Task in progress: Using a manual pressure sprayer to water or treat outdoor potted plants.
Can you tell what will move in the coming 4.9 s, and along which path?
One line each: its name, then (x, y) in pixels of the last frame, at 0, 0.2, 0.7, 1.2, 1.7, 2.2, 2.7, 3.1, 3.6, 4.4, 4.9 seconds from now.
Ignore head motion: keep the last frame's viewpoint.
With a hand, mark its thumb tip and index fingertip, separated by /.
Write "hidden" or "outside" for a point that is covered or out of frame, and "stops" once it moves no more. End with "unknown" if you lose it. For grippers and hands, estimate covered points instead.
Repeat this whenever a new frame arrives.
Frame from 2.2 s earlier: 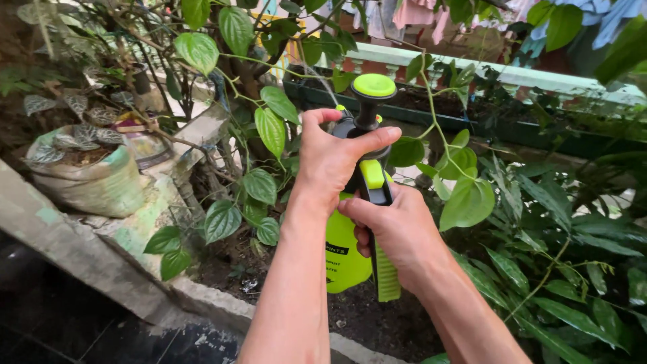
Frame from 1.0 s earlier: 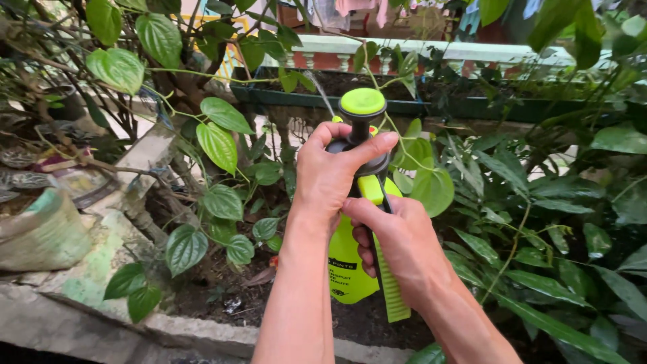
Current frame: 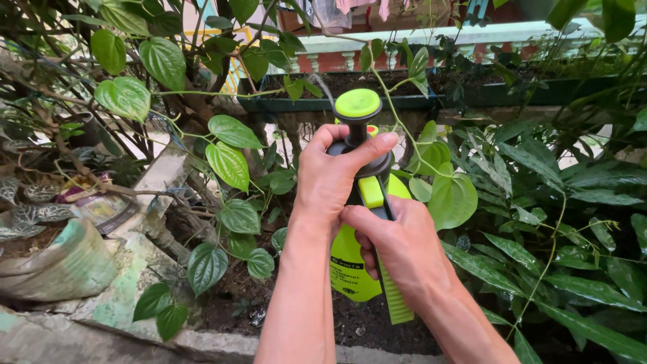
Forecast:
lime green and black pressure sprayer: (362, 205) (365, 199) (367, 209) (338, 205) (323, 206) (358, 203) (446, 211) (504, 225) (588, 245) (642, 251) (608, 255)
left hand: (389, 140)/(364, 133) (394, 134)/(369, 130) (391, 144)/(369, 140) (357, 138)/(337, 137) (340, 140)/(322, 137) (382, 135)/(359, 133) (491, 136)/(455, 132) (560, 152)/(519, 143) outside/(611, 158) outside outside/(632, 157)
right hand: (348, 213)/(359, 234) (353, 209)/(362, 229) (353, 218)/(361, 237) (323, 216)/(331, 235) (308, 218)/(317, 236) (342, 214)/(350, 233) (431, 219)/(433, 239) (485, 232)/(486, 252) (570, 252)/(568, 274) (615, 270)/(604, 276) (581, 274)/(574, 280)

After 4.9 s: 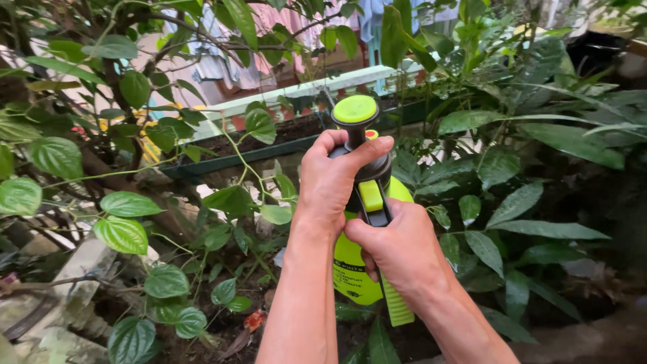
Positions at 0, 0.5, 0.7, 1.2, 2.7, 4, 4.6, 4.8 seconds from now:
lime green and black pressure sprayer: (364, 208) (366, 272) (345, 303) outside outside outside outside outside
left hand: (385, 142)/(364, 139) (397, 201)/(385, 189) (375, 231)/(367, 214) (307, 297)/(302, 274) outside (318, 240)/(335, 271) (323, 246)/(339, 265) (299, 167)/(313, 187)
right hand: (349, 226)/(354, 233) (346, 285)/(351, 292) (323, 316)/(329, 321) outside outside outside outside outside

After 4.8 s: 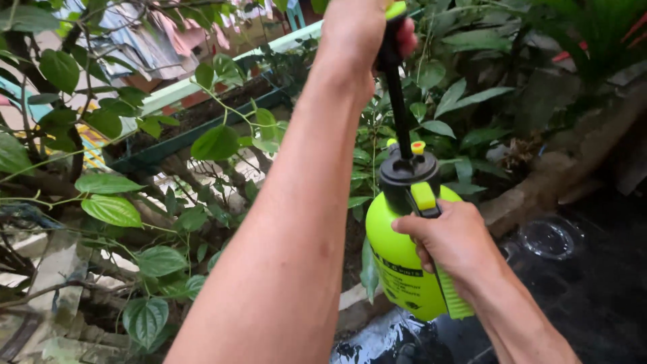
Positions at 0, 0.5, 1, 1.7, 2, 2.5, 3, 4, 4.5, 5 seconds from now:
lime green and black pressure sprayer: (411, 220) (417, 220) (424, 229) (420, 234) (418, 219) (393, 232) (322, 278) outside outside (47, 339)
left hand: outside/(402, 9) (428, 41)/(433, 61) (422, 100)/(430, 108) (404, 109)/(406, 118) (406, 151)/(380, 196) (420, 201)/(358, 209) (343, 236)/(281, 264) (36, 354)/outside (15, 328)/outside (51, 274)/outside
right hand: (397, 227)/(408, 233) (403, 228)/(413, 234) (405, 228)/(416, 232) (410, 212)/(409, 232) (429, 182)/(416, 219) (392, 199)/(382, 224) (314, 244)/(309, 270) outside outside (24, 307)/(47, 332)

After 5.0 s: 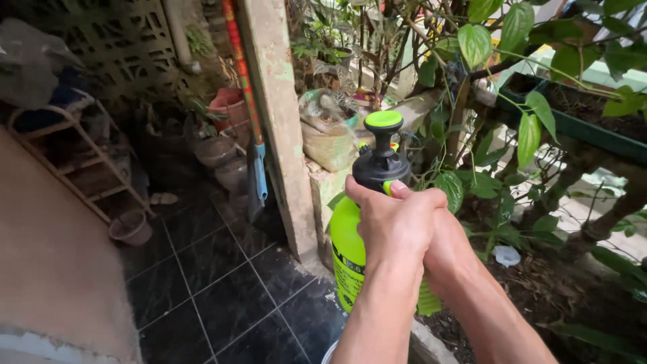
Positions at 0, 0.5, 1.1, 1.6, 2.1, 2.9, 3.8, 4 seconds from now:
lime green and black pressure sprayer: (377, 217) (402, 226) (412, 239) (418, 244) (419, 247) (392, 212) (402, 225) (404, 228)
left hand: (437, 196)/(348, 181) (468, 207)/(369, 191) (481, 217)/(383, 199) (486, 229)/(392, 201) (481, 224)/(394, 203) (433, 168)/(376, 170) (453, 201)/(388, 181) (457, 208)/(388, 184)
right hand: (395, 183)/(381, 212) (420, 194)/(401, 227) (431, 210)/(409, 240) (435, 215)/(413, 248) (434, 213)/(421, 247) (403, 183)/(391, 195) (419, 192)/(401, 218) (423, 196)/(403, 223)

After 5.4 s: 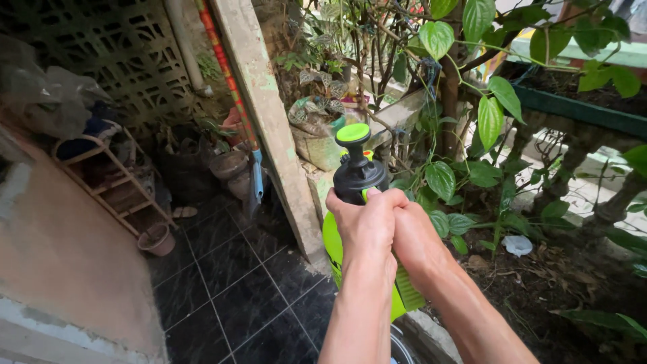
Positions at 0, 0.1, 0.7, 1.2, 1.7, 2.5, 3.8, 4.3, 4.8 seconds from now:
lime green and black pressure sprayer: (364, 220) (365, 220) (368, 234) (362, 257) (385, 243) (419, 242) (442, 227) (454, 209) (472, 207)
left hand: (400, 193)/(344, 183) (401, 193)/(344, 184) (411, 204)/(346, 190) (408, 233)/(345, 205) (430, 216)/(362, 195) (462, 209)/(382, 201) (495, 206)/(407, 178) (521, 190)/(425, 153) (547, 189)/(450, 148)
right hand: (373, 194)/(363, 221) (373, 193)/(363, 219) (379, 205)/(365, 228) (379, 228)/(363, 253) (397, 215)/(382, 237) (425, 216)/(414, 240) (455, 200)/(434, 230) (473, 181)/(455, 217) (488, 178)/(471, 220)

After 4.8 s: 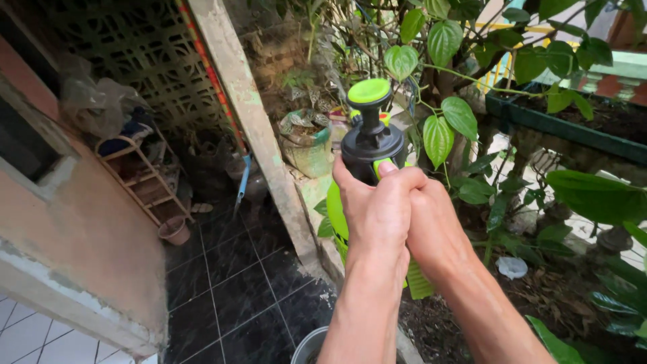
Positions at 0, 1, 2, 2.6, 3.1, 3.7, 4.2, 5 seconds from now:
lime green and black pressure sprayer: (374, 192) (388, 169) (407, 152) (398, 180) (383, 208) (360, 223) (369, 200) (384, 139)
left hand: (417, 175)/(361, 141) (438, 159)/(361, 120) (466, 148)/(374, 106) (449, 168)/(375, 133) (424, 193)/(365, 163) (399, 200)/(337, 178) (413, 188)/(345, 154) (439, 128)/(346, 94)
right hand: (389, 168)/(383, 207) (408, 150)/(391, 187) (432, 137)/(407, 178) (419, 160)/(403, 197) (398, 184)/(390, 220) (373, 197)/(367, 232) (387, 177)/(377, 213) (408, 122)/(387, 161)

